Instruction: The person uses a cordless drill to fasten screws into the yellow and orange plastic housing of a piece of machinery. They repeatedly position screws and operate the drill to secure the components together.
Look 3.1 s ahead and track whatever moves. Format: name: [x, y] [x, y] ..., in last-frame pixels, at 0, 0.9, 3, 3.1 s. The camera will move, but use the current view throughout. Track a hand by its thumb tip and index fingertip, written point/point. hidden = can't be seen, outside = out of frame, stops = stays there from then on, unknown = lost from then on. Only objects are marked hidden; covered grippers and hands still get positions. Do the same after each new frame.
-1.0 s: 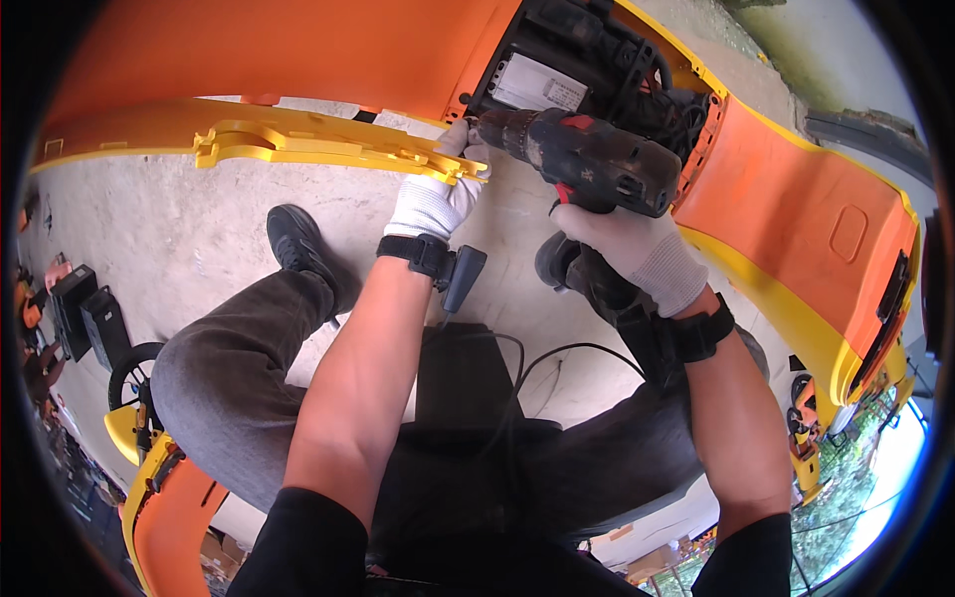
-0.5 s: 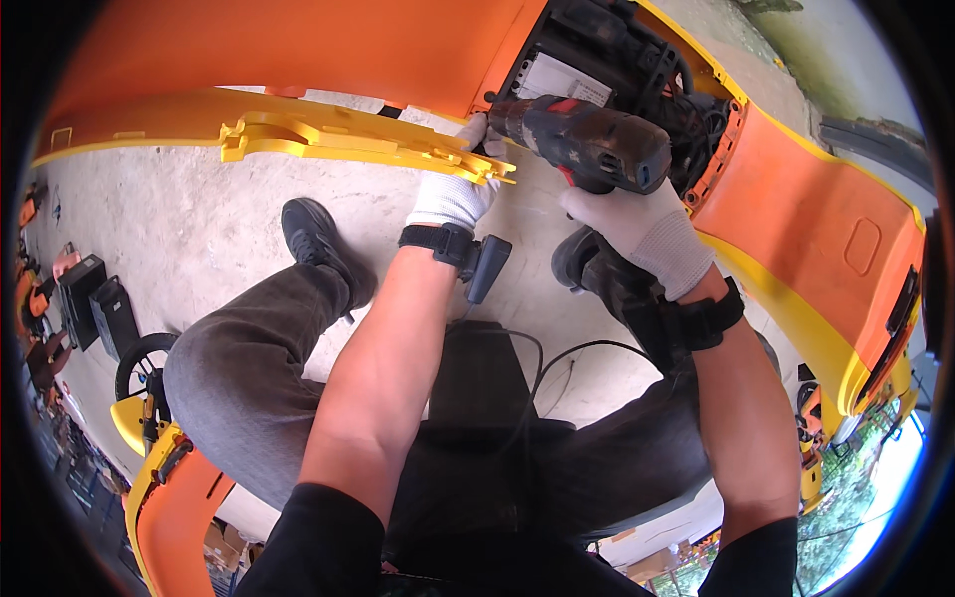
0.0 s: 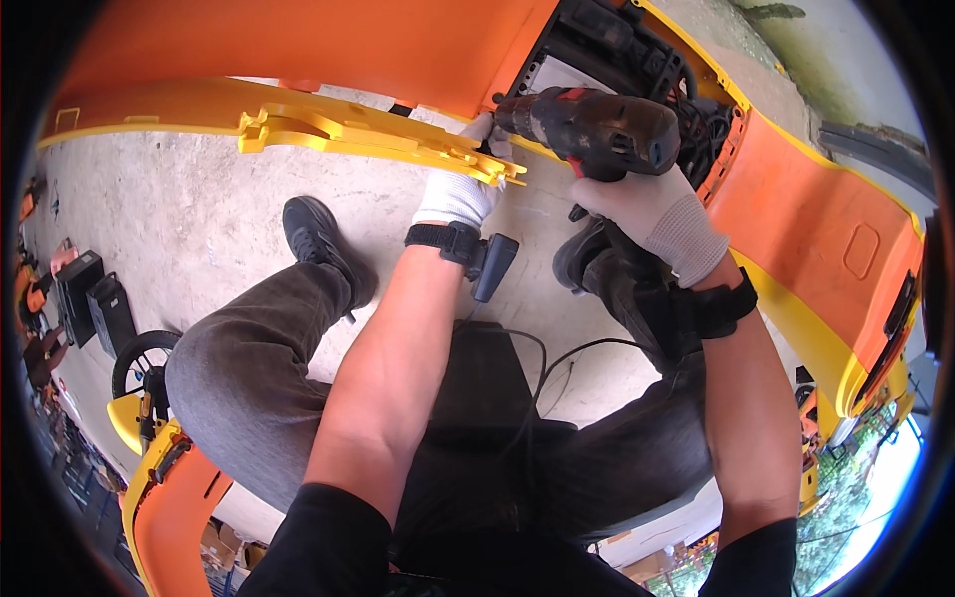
black and red cordless drill: [597, 131] [586, 92] [570, 94] [568, 93]
left hand: [484, 116]/[485, 122] [471, 101]/[468, 124] [479, 83]/[462, 115] [482, 84]/[463, 116]
right hand: [582, 187]/[587, 163] [585, 153]/[588, 150] [579, 138]/[551, 108] [581, 136]/[553, 109]

